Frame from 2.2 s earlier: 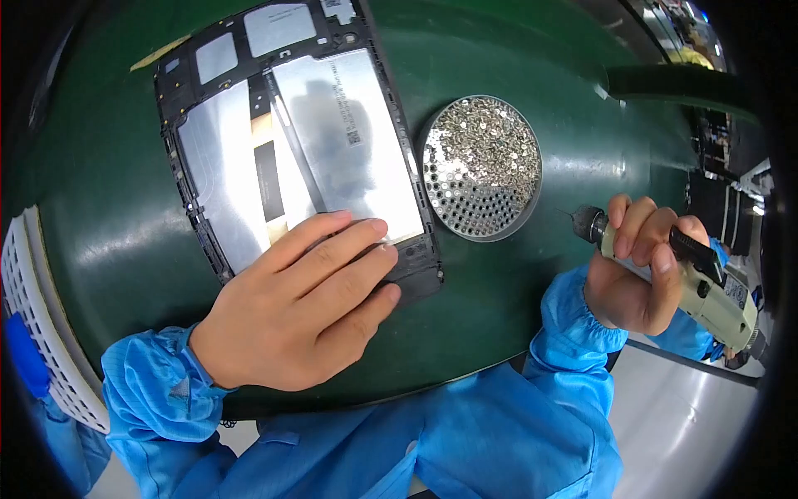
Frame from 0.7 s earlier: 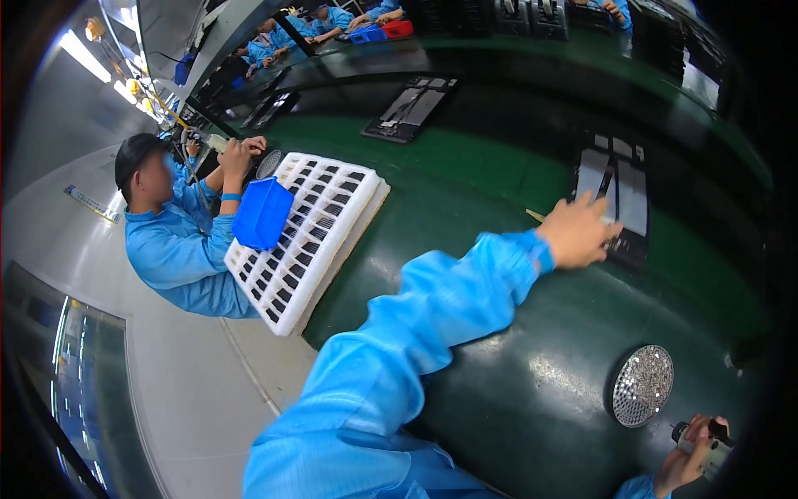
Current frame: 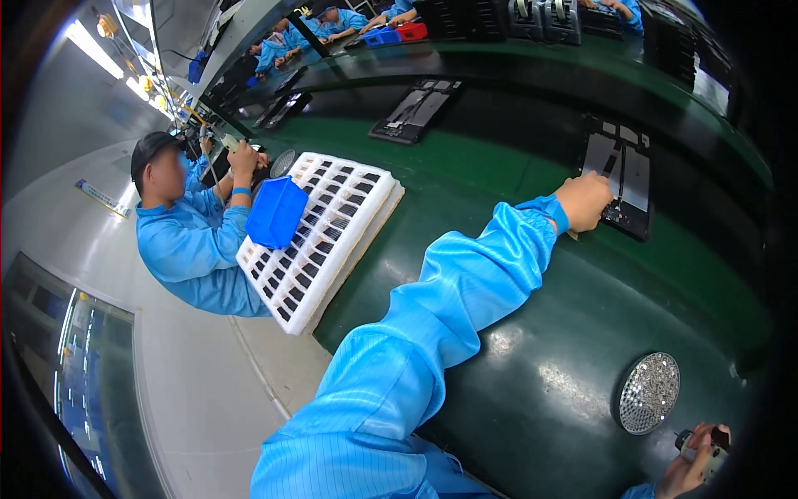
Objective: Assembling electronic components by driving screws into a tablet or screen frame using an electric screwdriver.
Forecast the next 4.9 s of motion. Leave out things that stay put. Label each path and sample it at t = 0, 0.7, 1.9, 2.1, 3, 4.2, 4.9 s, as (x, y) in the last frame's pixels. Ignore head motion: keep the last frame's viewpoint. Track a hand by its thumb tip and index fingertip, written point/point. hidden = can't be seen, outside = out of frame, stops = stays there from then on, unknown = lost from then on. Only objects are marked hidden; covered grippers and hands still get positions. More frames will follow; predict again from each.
black tablet frame with silver plates: (617, 175) (605, 162) (625, 181) stops
left hand: (594, 215)/(602, 208) (568, 211)/(592, 179) (605, 420)/(656, 351) (610, 418)/(659, 372) (625, 429)/(648, 421) (627, 432)/(654, 418) (610, 440)/(638, 424)
right hand: (707, 435)/(710, 437) (706, 427)/(722, 417) unknown

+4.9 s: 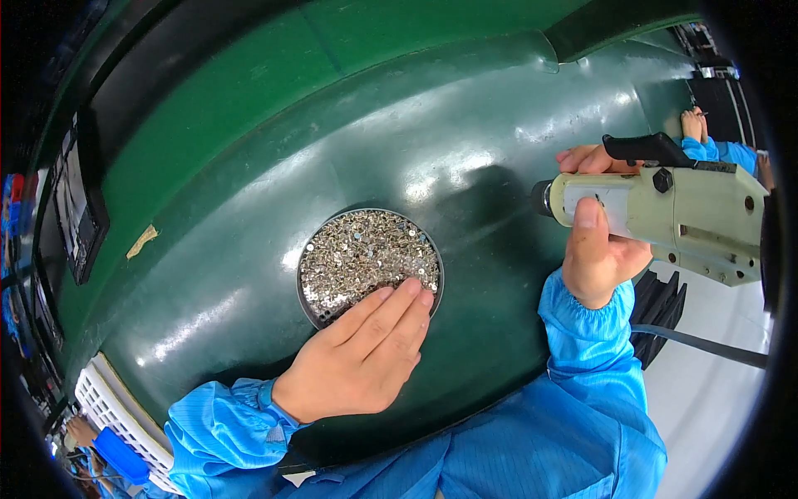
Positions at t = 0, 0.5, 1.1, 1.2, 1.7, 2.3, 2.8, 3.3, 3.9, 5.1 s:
round perforated screw tray: (370, 274) (370, 274) (370, 274) (370, 274) (370, 274) (370, 274) (370, 274) (370, 274) (370, 274) (316, 354)
cream electric screwdriver: (661, 210) (639, 195) (605, 165) (605, 174) (622, 217) (622, 212) (603, 196) (601, 220) (634, 239) (589, 327)
left hand: (398, 354)/(407, 317) (377, 362)/(384, 323) (367, 345)/(368, 306) (375, 342)/(379, 302) (359, 355)/(334, 313) (403, 359)/(383, 316) (408, 345)/(382, 298) (403, 351)/(374, 303) (364, 342)/(330, 281) (315, 418)/(254, 357)
right hand: (577, 208)/(611, 151) (559, 197)/(596, 137) (537, 182)/(569, 120) (536, 182)/(568, 120) (540, 210)/(590, 156) (539, 204)/(586, 150) (532, 193)/(574, 140) (526, 205)/(576, 150) (529, 207)/(586, 160) (345, 420)/(251, 337)

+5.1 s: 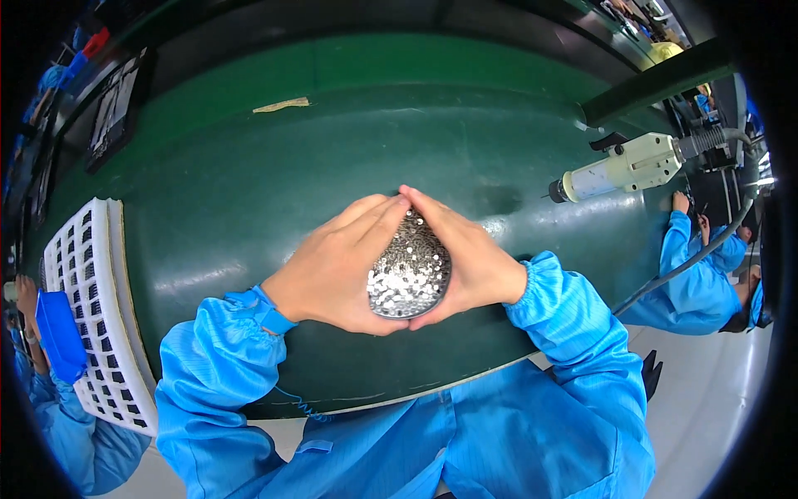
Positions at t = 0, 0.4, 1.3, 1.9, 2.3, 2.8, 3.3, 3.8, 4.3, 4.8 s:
round perforated screw tray: (404, 262) (420, 259) (440, 249) (436, 226) (435, 229) (435, 227) (430, 228) (431, 225) stops
left hand: (396, 310)/(405, 204) (411, 304)/(423, 200) (446, 285)/(470, 189) (433, 269)/(461, 164) (439, 240)/(452, 164) (438, 222)/(449, 161) (416, 230)/(448, 163) (395, 212)/(446, 151) (395, 212)/(446, 152) (383, 212)/(440, 145)
right hand: (419, 324)/(412, 187) (427, 317)/(424, 185) (457, 300)/(467, 177) (468, 271)/(475, 157) (452, 248)/(461, 164) (456, 231)/(459, 162) (445, 236)/(452, 156) (434, 238)/(445, 151) (427, 222)/(444, 141) (419, 223)/(446, 135)

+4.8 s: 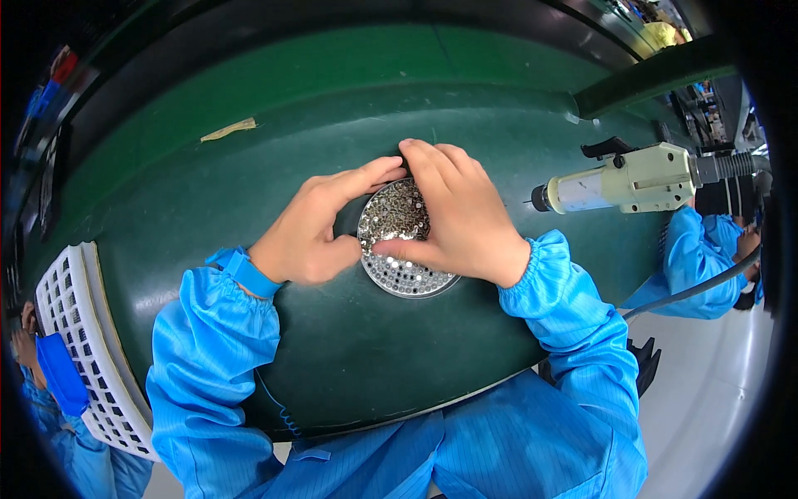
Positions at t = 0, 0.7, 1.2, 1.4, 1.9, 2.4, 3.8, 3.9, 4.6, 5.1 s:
right hand: (386, 248)/(407, 147) (380, 238)/(399, 148) (389, 249)/(410, 151) (395, 250)/(412, 152) (380, 251)/(400, 151) (408, 238)/(431, 145) (439, 297)/(417, 189) (439, 298)/(416, 190) (442, 295)/(423, 182) (439, 294)/(423, 178)

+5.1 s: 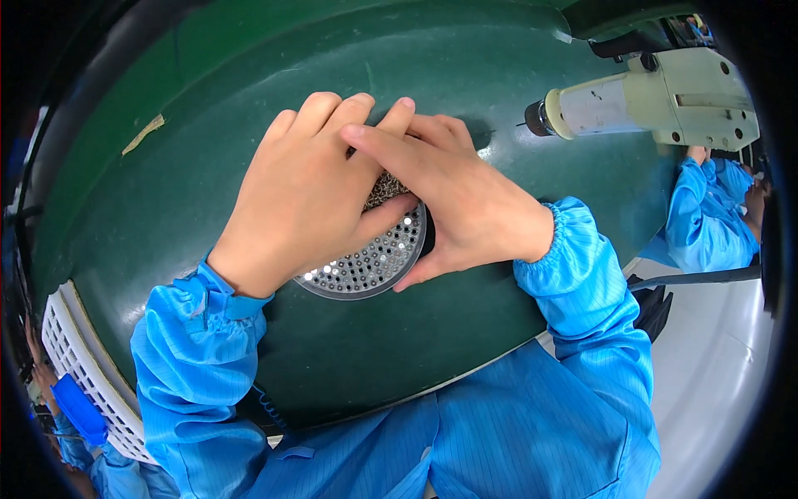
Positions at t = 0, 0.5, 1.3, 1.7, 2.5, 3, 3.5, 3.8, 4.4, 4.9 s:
round perforated screw tray: (357, 227) (357, 225) (351, 210) (351, 212) (357, 215) (354, 216) (346, 220) (342, 220) (338, 225) (340, 228)
left hand: (396, 201)/(410, 109) (396, 197)/(394, 104) (390, 182)/(370, 109) (374, 208)/(332, 128) (337, 173)/(327, 130) (287, 158)/(322, 131) (251, 150)/(311, 120) (229, 145)/(301, 111) (219, 139)/(283, 104) (210, 163)/(280, 121)
right hand: (406, 271)/(344, 136) (403, 272)/(345, 135) (392, 263)/(358, 110) (388, 247)/(357, 108) (372, 224)/(347, 137) (366, 228)/(345, 133) (342, 232)/(315, 133) (329, 236)/(298, 123) (319, 247)/(259, 152) (312, 254)/(293, 243)

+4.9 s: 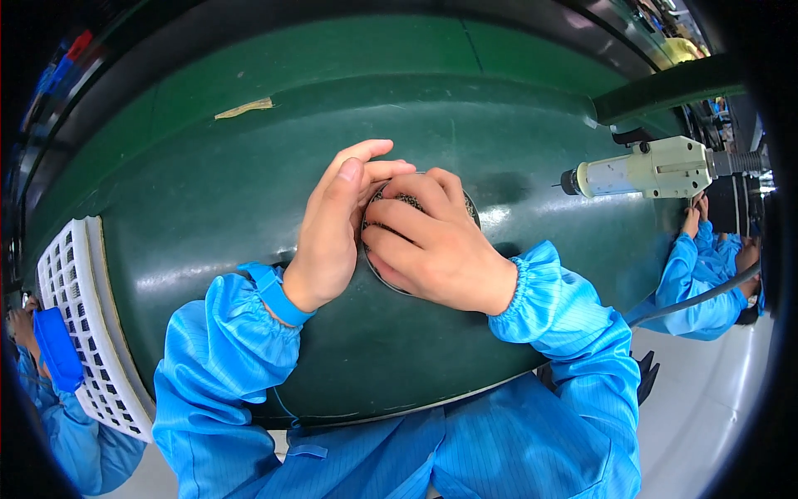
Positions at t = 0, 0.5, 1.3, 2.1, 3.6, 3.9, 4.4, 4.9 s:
round perforated screw tray: (420, 236) (415, 235) (414, 235) (415, 231) (420, 228) (447, 229) (466, 225) (469, 219)
cream electric screwdriver: (643, 171) (643, 171) (643, 171) (643, 171) (643, 171) (643, 171) (653, 170) (659, 162)
left hand: (343, 154)/(387, 144) (346, 158)/(391, 148) (358, 162)/(393, 151) (355, 154)/(395, 149) (393, 266)/(374, 190) (430, 249)/(426, 166) (469, 257)/(471, 154) (483, 238)/(468, 160)
right hand: (384, 255)/(377, 240) (391, 240)/(381, 225) (387, 246)/(370, 203) (397, 247)/(396, 174) (464, 194)/(455, 183) (504, 217)/(494, 212) (573, 197)/(622, 160) (589, 153)/(603, 104)

